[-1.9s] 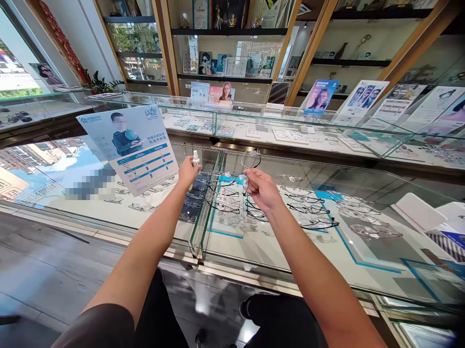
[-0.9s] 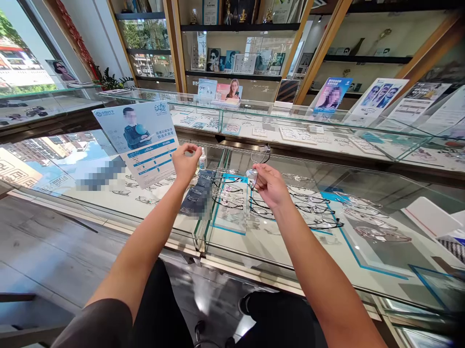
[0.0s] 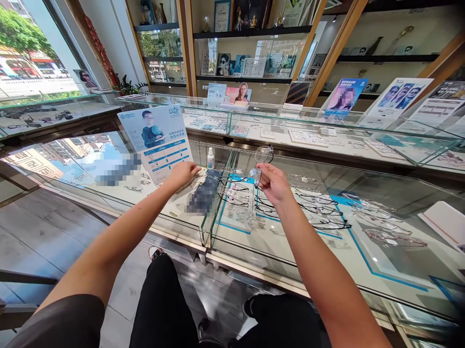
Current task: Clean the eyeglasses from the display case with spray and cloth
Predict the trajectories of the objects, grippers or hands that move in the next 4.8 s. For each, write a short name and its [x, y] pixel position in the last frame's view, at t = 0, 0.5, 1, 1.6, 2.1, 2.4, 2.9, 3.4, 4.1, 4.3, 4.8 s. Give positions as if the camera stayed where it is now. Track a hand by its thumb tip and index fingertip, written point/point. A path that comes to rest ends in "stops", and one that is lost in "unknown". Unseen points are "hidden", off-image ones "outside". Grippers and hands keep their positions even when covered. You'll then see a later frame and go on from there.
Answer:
beige cleaning cloth: [195, 179] [193, 179] [189, 178] [255, 175] [256, 183] [257, 192] [255, 189] [257, 184] [250, 186] [254, 179] [252, 168]
black half-rim eyeglasses: [262, 163] [262, 163] [263, 161] [281, 156] [277, 158] [275, 156] [273, 157] [271, 157] [269, 158] [264, 153] [251, 144]
left hand: [200, 168]/[195, 175] [202, 176]/[196, 175] [194, 159]/[191, 164] [255, 150]/[250, 157] [260, 162]/[255, 172] [267, 175]/[259, 169] [267, 173]/[264, 174] [268, 175]/[268, 176] [263, 166]/[258, 175] [258, 160]/[254, 170] [256, 159]/[251, 159]
right hand: [259, 164]/[258, 168] [259, 164]/[258, 167] [261, 163]/[259, 166] [281, 153]/[276, 159] [273, 156]/[269, 163] [272, 157]/[268, 164] [272, 158]/[267, 165] [269, 159]/[268, 165] [266, 161]/[262, 166] [266, 161]/[262, 160] [262, 166]/[268, 155]

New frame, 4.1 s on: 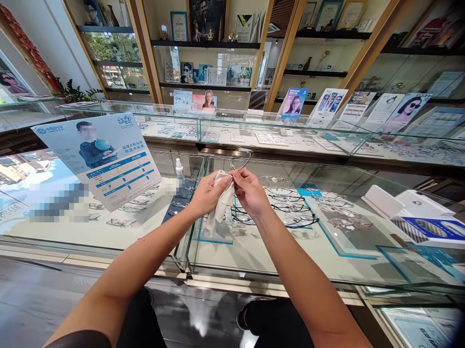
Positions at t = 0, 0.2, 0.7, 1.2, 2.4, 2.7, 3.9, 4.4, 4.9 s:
beige cleaning cloth: [222, 200] [225, 193] [221, 180] [221, 179] [215, 184] [218, 193] [229, 200] [233, 197] [220, 200]
black half-rim eyeglasses: [237, 167] [231, 163] [218, 154] [216, 154] [220, 156] [233, 165] stops
left hand: [232, 177]/[229, 185] [226, 171]/[224, 181] [224, 169]/[221, 169] [222, 167]/[218, 171] [220, 166]/[217, 171] [228, 171]/[226, 179] [234, 181]/[238, 186] [235, 186]/[236, 191] [229, 174]/[230, 184]
right hand: [234, 172]/[232, 176] [234, 172]/[231, 169] [232, 176]/[237, 164] [230, 177]/[238, 170] [237, 172]/[240, 171] [233, 170]/[229, 172] [237, 170]/[233, 170] [237, 168]/[233, 172] [230, 173]/[226, 179]

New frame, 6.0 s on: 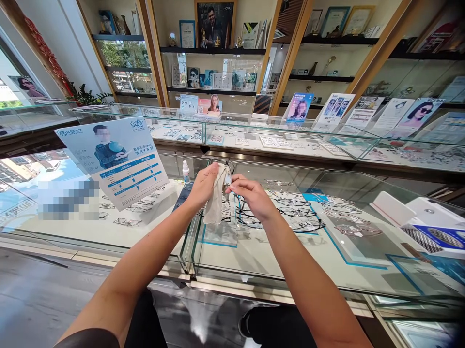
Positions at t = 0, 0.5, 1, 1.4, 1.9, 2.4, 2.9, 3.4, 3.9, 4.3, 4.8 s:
beige cleaning cloth: [217, 195] [222, 189] [224, 191] [222, 202] [216, 201] [209, 182] [210, 173] [214, 177] [217, 178] [217, 184] [205, 176]
black half-rim eyeglasses: [228, 181] [233, 177] [229, 174] [230, 182] [229, 182] [243, 173] [244, 172] [238, 178] [235, 185] [234, 186] [228, 171]
left hand: [217, 162]/[222, 180] [233, 175]/[231, 177] [234, 181]/[230, 177] [223, 167]/[228, 180] [233, 178]/[228, 180] [204, 151]/[205, 156] [222, 170]/[219, 174] [234, 191]/[224, 167] [236, 196]/[225, 170] [235, 196]/[227, 172] [225, 175]/[208, 159]
right hand: [228, 186]/[227, 193] [230, 183]/[228, 189] [229, 187]/[227, 194] [230, 188]/[227, 196] [228, 188]/[227, 197] [245, 174]/[242, 183] [249, 171]/[247, 182] [245, 180]/[247, 192] [242, 186]/[244, 199] [241, 188]/[244, 201] [237, 187]/[247, 164]

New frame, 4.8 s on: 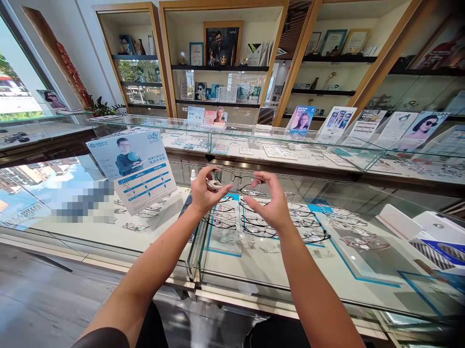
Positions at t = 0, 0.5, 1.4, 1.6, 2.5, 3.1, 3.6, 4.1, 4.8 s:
beige cleaning cloth: [214, 185] [209, 141] [202, 137] [204, 139] [203, 138] [199, 140] [201, 140] [202, 142] [208, 141]
black half-rim eyeglasses: [235, 181] [248, 124] stops
left hand: [232, 184]/[217, 170] [239, 137]/[213, 110] [233, 134]/[211, 111] [234, 134]/[210, 113] [232, 135]/[212, 111] [227, 135]/[210, 111] [228, 137]/[211, 111] [230, 136]/[211, 110] [233, 136]/[209, 106]
right hand: [244, 196]/[253, 175] [259, 142]/[283, 114] [263, 137]/[276, 115] [262, 135]/[282, 113] [262, 141]/[285, 117] [266, 135]/[285, 112] [267, 137]/[287, 113] [267, 138]/[282, 114] [260, 146]/[289, 111]

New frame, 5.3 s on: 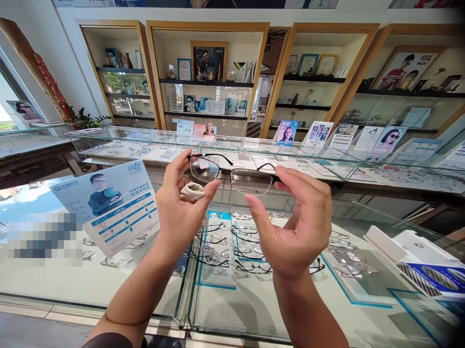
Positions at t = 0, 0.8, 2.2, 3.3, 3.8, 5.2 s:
beige cleaning cloth: [193, 191] [187, 203] [190, 195] [193, 198] [198, 200] [192, 196]
black half-rim eyeglasses: [232, 174] [223, 174] [234, 170] [237, 176] [242, 180] [234, 178]
left hand: [221, 182]/[193, 151] [222, 189]/[177, 159] [224, 188]/[188, 154] [228, 193]/[188, 157] [234, 200]/[197, 156] [224, 190]/[196, 161]
right hand: [246, 201]/[278, 172] [250, 192]/[267, 160] [255, 193]/[279, 158] [289, 185]/[281, 169] [297, 182]/[281, 178] [274, 177]/[268, 181]

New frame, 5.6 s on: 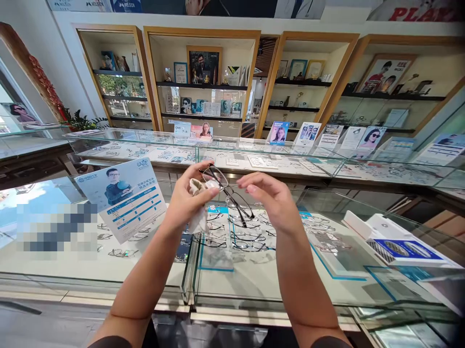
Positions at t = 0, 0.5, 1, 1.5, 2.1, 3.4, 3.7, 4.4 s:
beige cleaning cloth: [199, 205] [200, 326] outside [181, 312] [161, 254] [163, 249] [165, 235] [166, 247]
black half-rim eyeglasses: [228, 189] [222, 285] [216, 327] [253, 300] [282, 208] hidden hidden hidden
thin-framed eyeglasses with tag: hidden [269, 221] [269, 221] [269, 221] [269, 221] hidden hidden [251, 208]
left hand: [218, 190]/[211, 164] [220, 266]/[232, 256] [225, 299]/[226, 297] [209, 276]/[207, 274] [174, 236]/[172, 238] [174, 228]/[173, 232] [173, 227]/[173, 233] [173, 228]/[175, 228]
right hand: [247, 188]/[242, 189] [229, 295]/[224, 281] [226, 340]/[224, 325] [260, 291]/[257, 292] [277, 208]/[275, 209] [266, 202]/[268, 201] unknown

